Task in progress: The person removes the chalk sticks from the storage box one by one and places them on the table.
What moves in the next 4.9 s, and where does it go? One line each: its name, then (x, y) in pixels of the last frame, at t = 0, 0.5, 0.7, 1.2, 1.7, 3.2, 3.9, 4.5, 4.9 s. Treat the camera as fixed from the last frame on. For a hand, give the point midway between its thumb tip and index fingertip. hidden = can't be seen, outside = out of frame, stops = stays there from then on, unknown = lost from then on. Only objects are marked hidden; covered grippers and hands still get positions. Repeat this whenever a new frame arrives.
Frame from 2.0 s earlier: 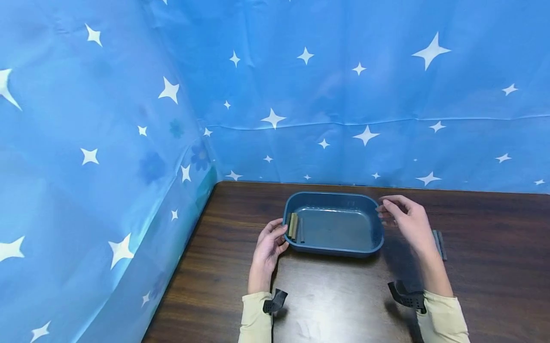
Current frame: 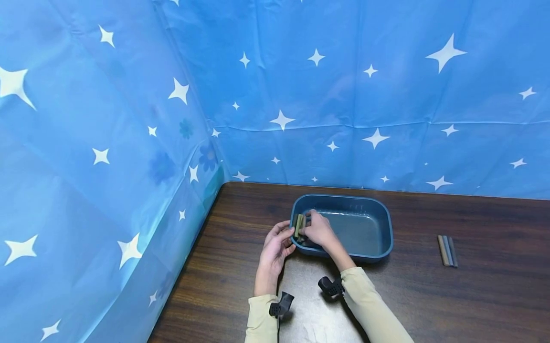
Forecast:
brown chalk stick: hidden (305, 225) (310, 225) (325, 220) (342, 211) (433, 214) (460, 228) (467, 241) (466, 251)
right hand: (294, 218) (297, 217) (301, 215) (313, 209) (331, 199) (418, 201) (441, 214) (447, 229) (445, 239)

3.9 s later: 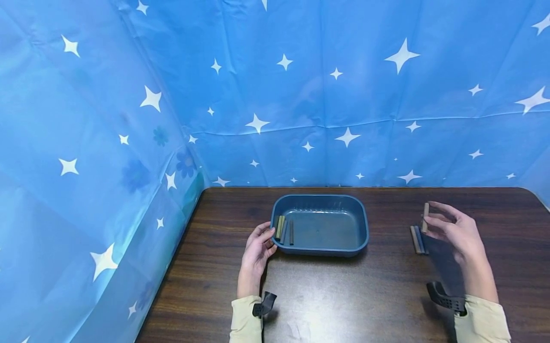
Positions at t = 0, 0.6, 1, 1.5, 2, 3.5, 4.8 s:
brown chalk stick: (425, 217) (434, 230) (434, 239) (428, 241) stops
right hand: (410, 206) (418, 220) (417, 230) (415, 230) (419, 224) (372, 201) (304, 211)

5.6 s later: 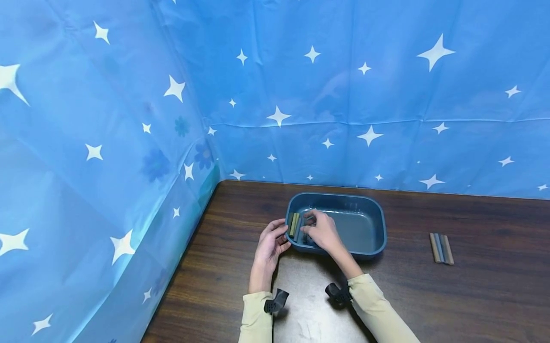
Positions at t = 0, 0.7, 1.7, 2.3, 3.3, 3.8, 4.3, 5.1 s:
yellow chalk stick: (296, 224) (296, 224) (297, 222) (302, 223) (329, 217) (360, 211) (389, 212) (427, 224)
right hand: (295, 218) (292, 218) (290, 213) (294, 212) (318, 206) (347, 197) (375, 199) (409, 212)

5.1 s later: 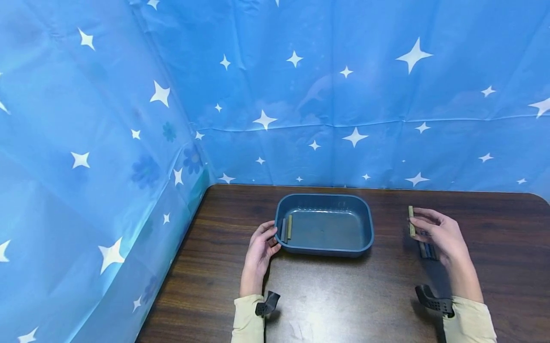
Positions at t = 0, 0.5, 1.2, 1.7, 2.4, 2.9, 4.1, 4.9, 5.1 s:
yellow chalk stick: (412, 221) (431, 227) (443, 236) (441, 243) stops
right hand: (395, 210) (413, 217) (425, 226) (425, 232) (431, 228) (427, 218) (337, 203) (298, 213) (293, 214)

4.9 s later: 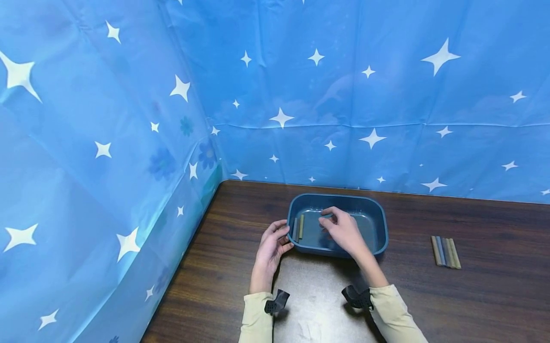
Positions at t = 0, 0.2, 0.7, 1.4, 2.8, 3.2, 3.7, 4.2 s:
blue-gray chalk stick: (296, 229) (296, 229) (296, 229) (296, 229) (298, 226) (308, 222) (328, 211) (356, 208)
right hand: (311, 213) (306, 214) (296, 216) (291, 215) (290, 218) (299, 212) (317, 201) (345, 197)

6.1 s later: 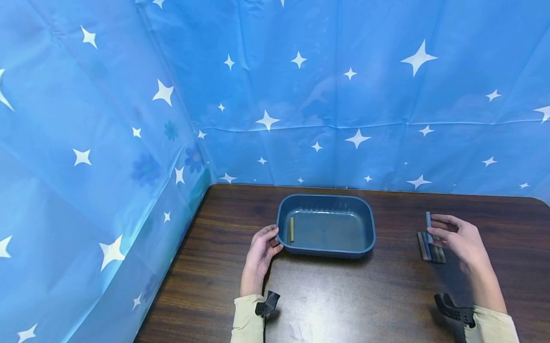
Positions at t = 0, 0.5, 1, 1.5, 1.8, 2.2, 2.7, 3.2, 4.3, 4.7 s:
blue-gray chalk stick: (429, 227) (439, 238) (446, 246) (445, 247) stops
right hand: (413, 217) (421, 228) (429, 237) (430, 237) (431, 236) (436, 229) (420, 216) (398, 210) (337, 215) (321, 219)

